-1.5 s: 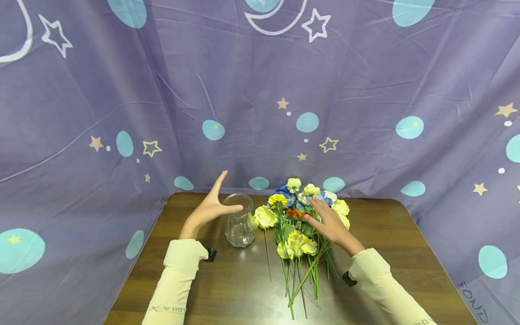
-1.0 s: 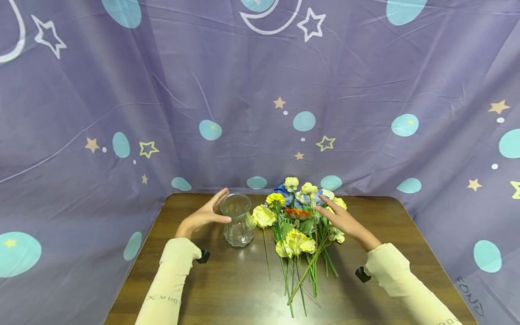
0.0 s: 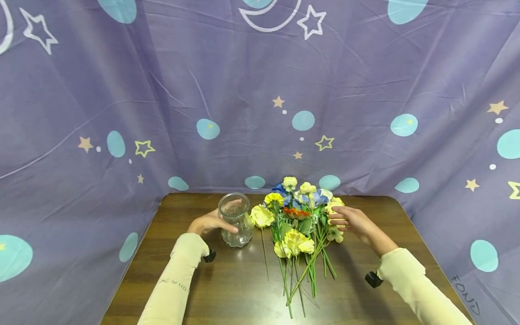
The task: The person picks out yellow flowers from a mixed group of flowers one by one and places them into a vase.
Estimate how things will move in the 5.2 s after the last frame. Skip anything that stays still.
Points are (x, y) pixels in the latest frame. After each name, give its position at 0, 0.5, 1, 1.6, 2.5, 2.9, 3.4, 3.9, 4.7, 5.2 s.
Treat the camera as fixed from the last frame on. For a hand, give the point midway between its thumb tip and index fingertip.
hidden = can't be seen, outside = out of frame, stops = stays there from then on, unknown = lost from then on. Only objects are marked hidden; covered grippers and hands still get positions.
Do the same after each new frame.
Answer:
right hand: (327, 208) (320, 207) (318, 214) (314, 218) (283, 213) (278, 220) (276, 232) (273, 235) (263, 239) (262, 247)

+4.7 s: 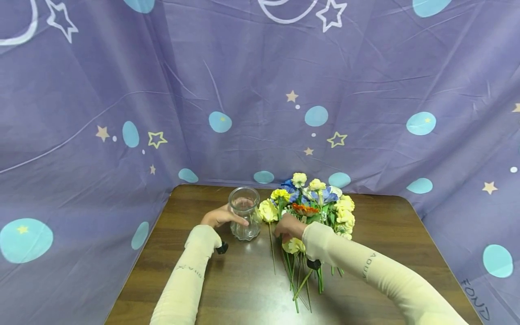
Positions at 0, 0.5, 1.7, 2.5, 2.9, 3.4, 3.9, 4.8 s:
yellow carnation with leafy stem: (280, 196) (280, 196) (280, 196) (280, 196) (280, 196) (281, 195) (282, 192) (279, 170)
right hand: (271, 234) (270, 242) (271, 249) (272, 249) (272, 250) (271, 248) (268, 243) (270, 220)

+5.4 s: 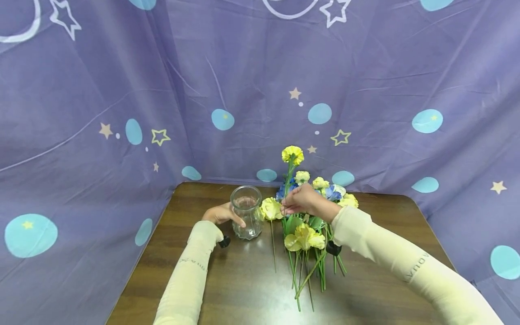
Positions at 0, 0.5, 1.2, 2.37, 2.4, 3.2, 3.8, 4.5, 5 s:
yellow carnation with leafy stem: (292, 156) (296, 149) (299, 136) (316, 64) (317, 63) (319, 41) (306, 42) (284, 69) (272, 77)
right hand: (276, 204) (277, 197) (279, 189) (279, 147) (279, 146) (281, 132) (274, 132) (263, 147) (259, 154)

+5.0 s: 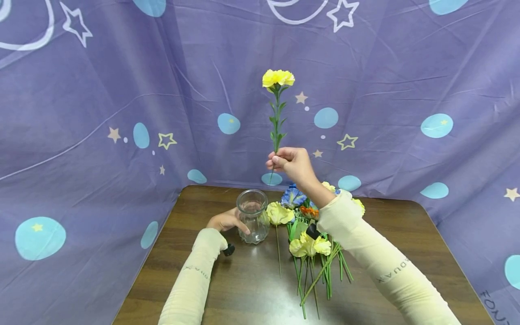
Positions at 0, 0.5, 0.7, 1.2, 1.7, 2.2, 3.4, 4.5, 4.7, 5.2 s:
yellow carnation with leafy stem: (278, 81) (274, 89) (268, 93) (259, 97) (242, 108) (234, 122) (234, 128) (229, 137) (230, 139) (233, 139)
right hand: (264, 158) (262, 164) (260, 166) (257, 168) (253, 173) (251, 180) (251, 185) (250, 192) stops

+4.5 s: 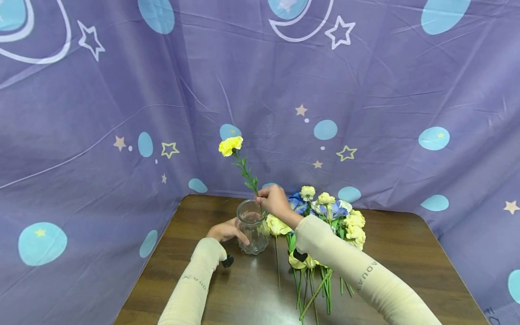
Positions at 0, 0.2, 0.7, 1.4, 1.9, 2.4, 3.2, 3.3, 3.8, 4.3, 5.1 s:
yellow carnation with leafy stem: (231, 146) (231, 148) (235, 148) (248, 146) (257, 147) (258, 151) (270, 153) stops
right hand: (250, 201) (250, 202) (249, 203) (250, 202) (256, 206) (257, 208) (256, 211) (256, 210) (258, 210) (258, 209) (267, 210)

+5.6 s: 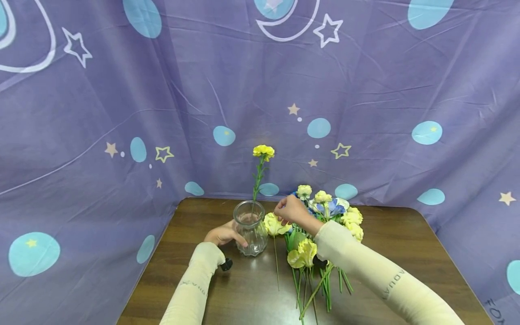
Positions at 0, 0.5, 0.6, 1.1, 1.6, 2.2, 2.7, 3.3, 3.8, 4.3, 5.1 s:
right hand: (269, 214) (272, 223) (273, 225) (272, 231) (271, 236) (269, 243) (267, 244) (265, 246) stops

